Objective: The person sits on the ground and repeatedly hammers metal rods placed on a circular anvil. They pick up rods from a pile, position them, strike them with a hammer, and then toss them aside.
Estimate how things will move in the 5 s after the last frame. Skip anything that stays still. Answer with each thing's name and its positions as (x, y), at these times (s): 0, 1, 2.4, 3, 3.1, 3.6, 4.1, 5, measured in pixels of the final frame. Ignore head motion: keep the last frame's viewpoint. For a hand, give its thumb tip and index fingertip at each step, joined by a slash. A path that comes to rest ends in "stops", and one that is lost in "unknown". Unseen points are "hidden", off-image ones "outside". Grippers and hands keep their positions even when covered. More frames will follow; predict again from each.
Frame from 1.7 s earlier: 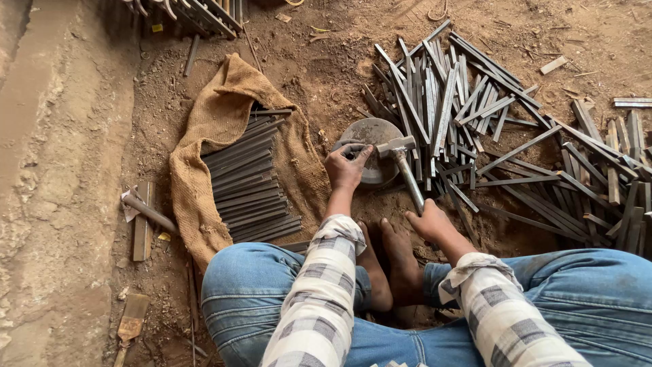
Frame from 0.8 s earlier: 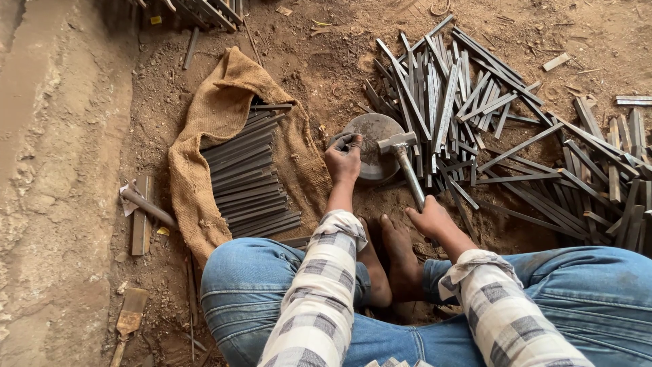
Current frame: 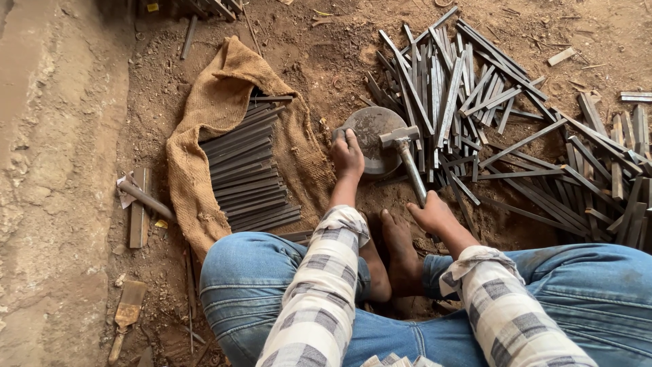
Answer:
left hand: (348, 129)/(354, 136) (360, 138)/(360, 134) (371, 134)/(366, 133) (348, 128)/(353, 132) (347, 129)/(353, 134) (362, 131)/(362, 137) (352, 131)/(359, 136) (361, 139)/(364, 135)

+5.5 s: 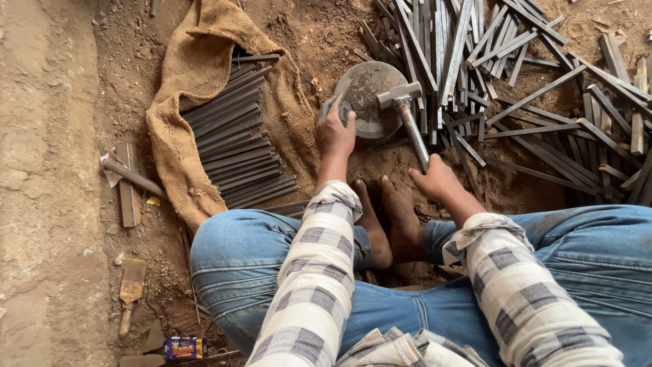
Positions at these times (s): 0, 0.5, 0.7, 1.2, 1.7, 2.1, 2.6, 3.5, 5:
left hand: (352, 114)/(339, 97) (356, 127)/(336, 103) (358, 125)/(347, 112) (355, 125)/(355, 122) (367, 92)/(366, 98) (383, 98)/(373, 102) (363, 104)/(364, 103) (365, 105)/(363, 108) (364, 100)/(356, 108)

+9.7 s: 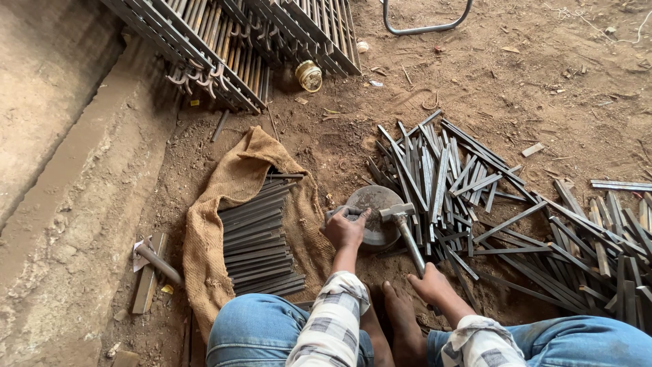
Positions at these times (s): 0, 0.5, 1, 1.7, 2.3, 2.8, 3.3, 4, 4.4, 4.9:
left hand: (368, 211)/(357, 216) (363, 200)/(350, 208) (365, 211)/(357, 212) (360, 212)/(356, 204) (362, 208)/(350, 204) (350, 203)/(341, 197) (364, 218)/(343, 195) (363, 217)/(352, 194) (359, 208)/(355, 212) (347, 193)/(348, 197)

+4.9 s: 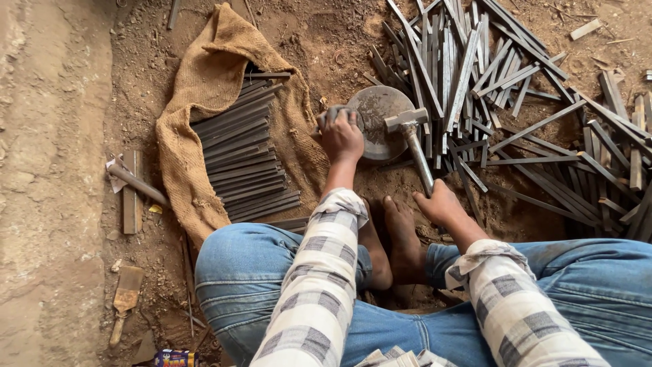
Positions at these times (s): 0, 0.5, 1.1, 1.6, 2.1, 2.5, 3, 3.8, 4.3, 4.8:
left hand: (353, 112)/(354, 118) (365, 103)/(360, 108) (368, 114)/(367, 112) (365, 118)/(362, 116) (364, 107)/(360, 108) (370, 113)/(363, 113) (363, 99)/(359, 110) (368, 108)/(363, 107) (365, 111)/(361, 110) (382, 96)/(372, 101)

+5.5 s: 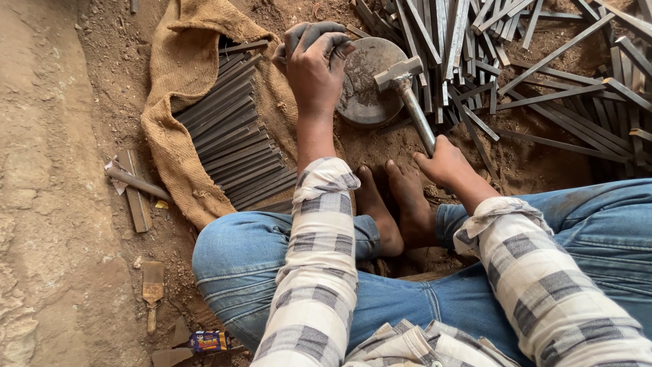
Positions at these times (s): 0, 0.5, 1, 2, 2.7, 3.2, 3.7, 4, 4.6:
left hand: (352, 39)/(345, 39) (363, 54)/(350, 51) (358, 58)/(350, 57) (361, 87)/(348, 65) (359, 84)/(354, 77) (362, 77)/(359, 81) (350, 36)/(357, 47) (370, 41)/(362, 41) (357, 50)/(363, 48)

